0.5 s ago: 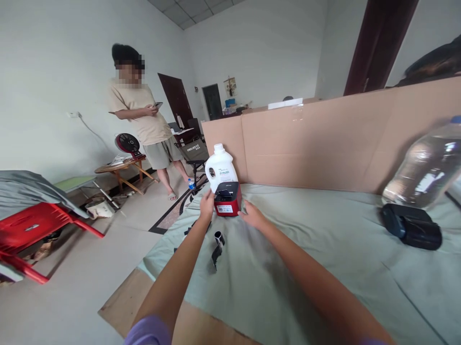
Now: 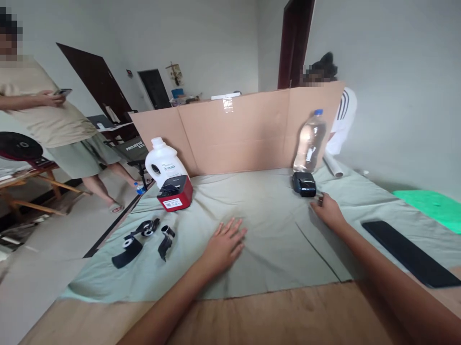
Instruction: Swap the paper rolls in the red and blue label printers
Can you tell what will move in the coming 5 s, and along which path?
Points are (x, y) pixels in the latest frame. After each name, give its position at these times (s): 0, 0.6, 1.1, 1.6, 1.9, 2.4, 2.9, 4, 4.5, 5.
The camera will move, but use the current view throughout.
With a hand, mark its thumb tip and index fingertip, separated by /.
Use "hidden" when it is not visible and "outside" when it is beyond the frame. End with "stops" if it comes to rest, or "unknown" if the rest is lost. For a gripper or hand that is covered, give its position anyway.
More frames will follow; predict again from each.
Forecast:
dark blue label printer: (304, 183) (299, 186) (250, 220) (252, 221) (253, 220) (252, 222) (253, 221) (252, 216) (250, 214) (250, 212)
white paper roll with long black printed tail: hidden hidden hidden hidden hidden hidden hidden (248, 212) (237, 210) (138, 238)
left hand: (239, 244)/(245, 231) (254, 276)/(259, 246) (254, 275)/(257, 248) (235, 223)/(237, 219) (243, 214)/(242, 216) (243, 214)/(241, 217) (243, 215)/(242, 204) (250, 216)/(251, 208) (234, 207)/(231, 203) (147, 229)/(135, 234)
right hand: (310, 202)/(316, 194) (288, 185)/(303, 176) (241, 220)/(254, 198) (264, 203)/(262, 199) (263, 207)/(259, 204) stops

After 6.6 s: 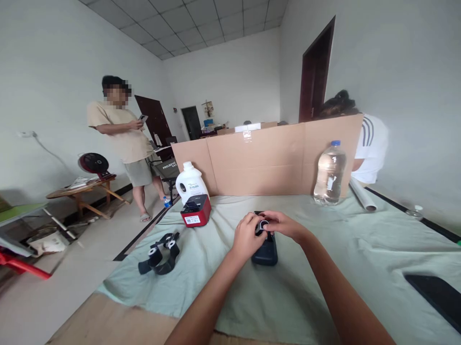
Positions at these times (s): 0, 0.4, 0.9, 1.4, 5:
dark blue label printer: (265, 247) (265, 247) (265, 247) (265, 247) (322, 214)
left hand: (264, 229)/(267, 220) (262, 229)/(260, 220) (266, 236)/(260, 224) (253, 241)/(253, 232) (318, 225)/(323, 215)
right hand: (264, 226)/(258, 221) (263, 232)/(255, 216) (266, 233)/(261, 227) (268, 231)/(260, 228) (327, 203)/(324, 203)

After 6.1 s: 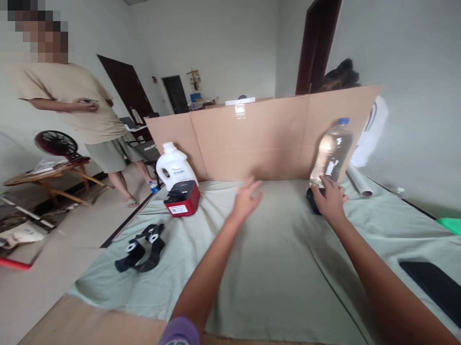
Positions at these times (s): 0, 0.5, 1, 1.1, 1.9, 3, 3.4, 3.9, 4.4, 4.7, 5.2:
red label printer with black lid: (182, 198) (182, 196) (208, 189) (218, 191) (250, 231) stops
left hand: (258, 193)/(260, 183) (166, 201)/(165, 197) (189, 196)/(195, 191) (200, 197)/(205, 191) (230, 240)/(232, 226) (229, 239)/(234, 231) (229, 239)/(234, 231) (229, 239)/(233, 231) (230, 235)/(233, 232) (231, 229)/(227, 238) (231, 227)/(227, 235)
right hand: (311, 187)/(316, 179) (185, 207)/(192, 188) unknown

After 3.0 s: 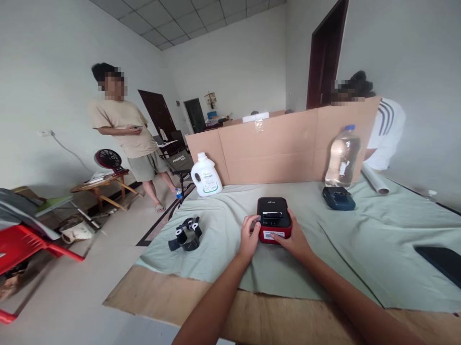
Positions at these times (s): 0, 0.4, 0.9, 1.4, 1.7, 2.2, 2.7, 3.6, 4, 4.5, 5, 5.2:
left hand: (258, 222)/(261, 217) (258, 222)/(260, 218) (258, 222)/(260, 218) (258, 220)/(259, 219) (258, 214)/(255, 223) stops
right hand: (272, 233)/(287, 208) (272, 233)/(287, 208) (272, 233)/(287, 208) (272, 234)/(287, 208) (272, 233)/(286, 209) (272, 234)/(286, 208) (273, 234)/(287, 207) (275, 233)/(287, 209) (277, 231)/(286, 210) (275, 210)/(271, 210) unknown

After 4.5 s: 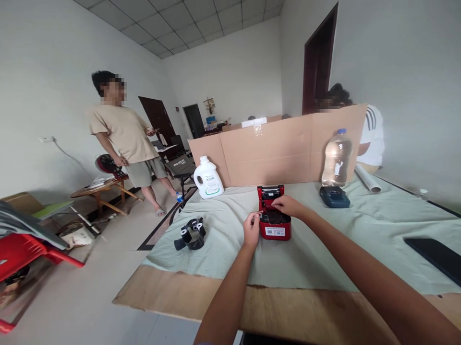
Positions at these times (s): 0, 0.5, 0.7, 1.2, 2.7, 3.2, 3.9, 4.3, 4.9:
white paper roll with long black printed tail: (200, 230) (200, 230) (200, 230) (200, 230) (198, 228) (248, 195) (262, 189) (260, 186) (261, 191)
white paper roll with black tail: hidden hidden (266, 199) (214, 207) hidden (211, 221) stops

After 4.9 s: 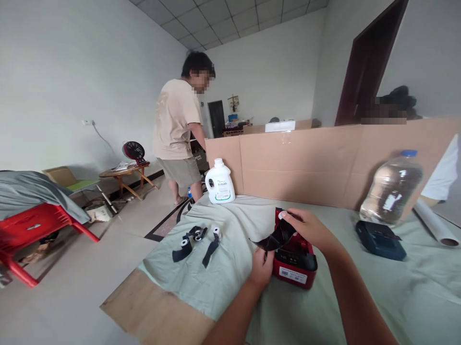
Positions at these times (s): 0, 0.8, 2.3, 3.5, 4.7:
white paper roll with long black printed tail: (284, 222) (298, 237) (292, 248) hidden hidden
left hand: (272, 247)/(276, 249) (284, 261)/(287, 250) (286, 270)/(294, 257) (287, 267)/(299, 262) (282, 254)/(286, 249)
right hand: (282, 213)/(288, 225) (299, 237)/(290, 230) (295, 242)/(283, 237) (307, 237)/(304, 226) (311, 247)/(307, 233)

